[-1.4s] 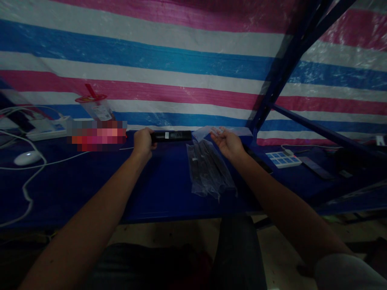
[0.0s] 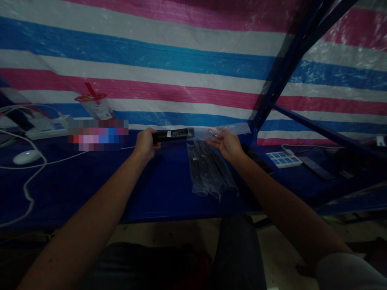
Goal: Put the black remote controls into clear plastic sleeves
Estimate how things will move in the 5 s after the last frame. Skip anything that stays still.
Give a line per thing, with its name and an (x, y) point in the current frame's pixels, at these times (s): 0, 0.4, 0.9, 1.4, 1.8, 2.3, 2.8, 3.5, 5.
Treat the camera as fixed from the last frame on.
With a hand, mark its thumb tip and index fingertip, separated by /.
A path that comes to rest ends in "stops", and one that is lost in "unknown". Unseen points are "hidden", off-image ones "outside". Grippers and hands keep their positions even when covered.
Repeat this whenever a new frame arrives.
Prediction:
black remote control: (172, 135) (178, 135) (187, 134) (187, 133) (195, 134) (202, 138) (211, 132) (201, 138) hidden
clear plastic sleeve: (219, 130) (218, 131) (219, 128) (219, 125) (221, 128) (219, 134) (207, 131) (195, 142) (158, 170)
left hand: (156, 133)/(154, 132) (162, 132)/(163, 131) (173, 132)/(172, 133) (172, 131)/(170, 133) (177, 132)/(178, 134) (188, 134)/(186, 133) (175, 130)/(174, 134) (172, 129)/(170, 134) (194, 156)/(190, 153)
right hand: (216, 137)/(219, 128) (214, 134)/(216, 128) (209, 132)/(213, 126) (202, 139)/(208, 121) (200, 138)/(207, 123) (191, 142)/(189, 134) (196, 135)/(197, 134) (205, 131)/(207, 131) (196, 156)/(193, 154)

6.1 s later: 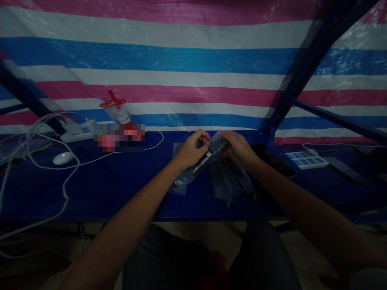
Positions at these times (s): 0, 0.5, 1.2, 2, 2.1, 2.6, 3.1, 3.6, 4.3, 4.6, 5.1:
black remote control: (209, 155) (219, 144) (214, 134) (205, 137) (204, 137) (207, 142) (187, 130) (211, 142) (207, 142) (210, 140) (212, 139)
clear plastic sleeve: (204, 161) (217, 144) (214, 132) (221, 119) (218, 124) (228, 132) (243, 127) (231, 132) (227, 131) (230, 132) (232, 131)
left hand: (210, 145)/(209, 141) (211, 159)/(206, 146) (205, 154)/(202, 145) (199, 148)/(196, 137) (199, 149)/(197, 138) (202, 152)/(202, 139) (189, 140)/(184, 132) (207, 149)/(203, 139) (205, 153)/(200, 139) (201, 153)/(197, 144) (201, 144)/(197, 144)
right hand: (219, 133)/(217, 139) (233, 129)/(231, 134) (225, 106)/(218, 111) (240, 98)/(236, 102) (234, 110)/(232, 111) (227, 127)/(220, 130) (253, 123)/(244, 123) (237, 123)/(219, 131) (220, 137)/(219, 136) (221, 135)/(221, 136) (217, 137)/(218, 136)

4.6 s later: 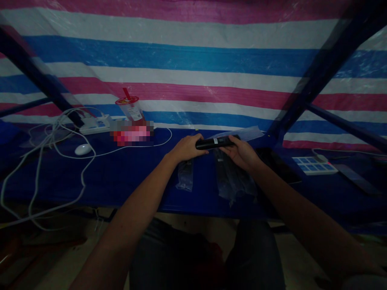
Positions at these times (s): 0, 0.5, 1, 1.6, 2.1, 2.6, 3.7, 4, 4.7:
black remote control: (218, 142) (220, 141) (219, 141) (219, 141) (220, 141) (220, 141) (226, 140) stops
clear plastic sleeve: (238, 135) (240, 135) (239, 134) (240, 133) (241, 133) (241, 134) (246, 134) stops
small black battery cover: hidden hidden hidden hidden hidden hidden (199, 132) (200, 133) (201, 140)
left hand: (208, 153)/(204, 144) (209, 144)/(204, 144) (206, 143)/(203, 145) (204, 144)/(202, 142) (212, 142)/(205, 145) (210, 143)/(206, 144) (202, 129)/(202, 137) (202, 130)/(202, 138) (209, 147)/(208, 139)
right hand: (229, 136)/(228, 137) (225, 139)/(226, 137) (225, 138)/(227, 137) (226, 138)/(227, 137) (226, 137)/(227, 137) (226, 137)/(228, 137) (233, 135)/(235, 137) stops

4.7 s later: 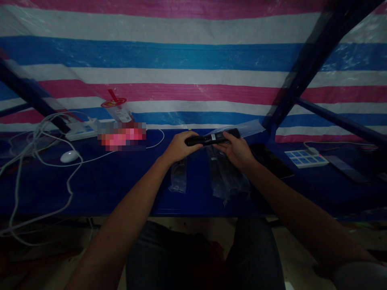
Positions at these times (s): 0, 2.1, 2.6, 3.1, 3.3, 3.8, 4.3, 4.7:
black remote control: (216, 137) (183, 133) (185, 134) (185, 135) (184, 135) (186, 135) (193, 136) (198, 137)
left hand: (201, 146)/(200, 138) (169, 129)/(166, 130) (171, 131)/(168, 131) (172, 133)/(169, 132) (172, 133)/(169, 132) (172, 132)/(168, 132) (180, 133)/(178, 132) (185, 132)/(184, 133)
right hand: (223, 133)/(225, 134) (240, 124)/(234, 128) (234, 129)/(232, 129) (235, 129)/(233, 127) (235, 129)/(232, 128) (234, 131)/(230, 129) (231, 132)/(227, 130) (227, 134)/(226, 130)

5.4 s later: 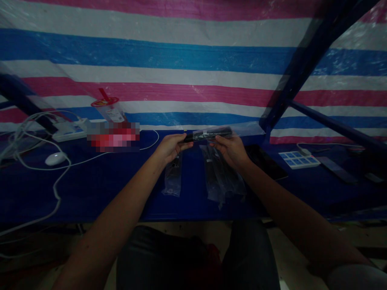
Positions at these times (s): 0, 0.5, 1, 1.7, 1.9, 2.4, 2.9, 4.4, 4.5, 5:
black remote control: (207, 135) (218, 134) (223, 134) (198, 152) (192, 155) (182, 163) hidden (181, 158) stops
clear plastic sleeve: (227, 132) (229, 129) (218, 135) (193, 160) (188, 164) (180, 170) (181, 174) stops
black remote control: (210, 168) (210, 168) (210, 168) (210, 168) (210, 168) (210, 168) hidden (206, 169) (205, 169) (202, 166)
clear plastic sleeve: (211, 174) (211, 174) (211, 174) (211, 174) (211, 174) (211, 174) hidden (205, 176) (203, 175) (200, 172)
left hand: (187, 135)/(188, 137) (195, 136)/(194, 142) (188, 136)/(186, 137) (202, 142)/(200, 141) (202, 150)/(198, 135) (188, 153)/(185, 144) (203, 156)/(202, 153) (213, 168)/(206, 152) (211, 168)/(205, 151) (209, 168)/(203, 150)
right hand: (215, 137)/(219, 133) (211, 139)/(216, 134) (220, 131)/(222, 132) (204, 146)/(201, 148) (203, 146)/(205, 149) (210, 148)/(212, 148) (211, 153)/(213, 148) (210, 155)/(205, 151) stops

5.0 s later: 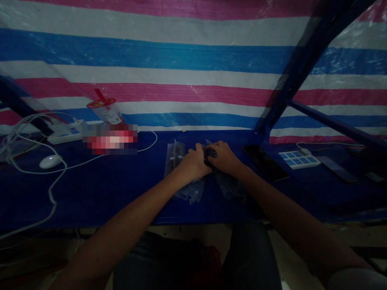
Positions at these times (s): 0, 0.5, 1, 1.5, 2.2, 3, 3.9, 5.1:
black remote control: (201, 168) (198, 150) (218, 143) (215, 136) (202, 134) (187, 130) (202, 138) (207, 140)
clear plastic sleeve: (200, 174) (193, 157) (216, 143) (218, 131) (223, 115) (239, 125) (227, 139) (229, 138)
left hand: (208, 169)/(202, 151) (205, 149)/(203, 133) (212, 163)/(210, 143) (199, 152)/(196, 147) (195, 144)/(191, 142) (183, 138)/(178, 135) (201, 149)/(190, 139) (198, 141)/(192, 141)
right hand: (210, 157)/(205, 150) (212, 145)/(208, 148) (231, 125)/(231, 131) (240, 114)/(231, 127) (264, 89)/(242, 99) (250, 123)/(239, 122) (226, 131)/(215, 131) (214, 137)/(215, 136)

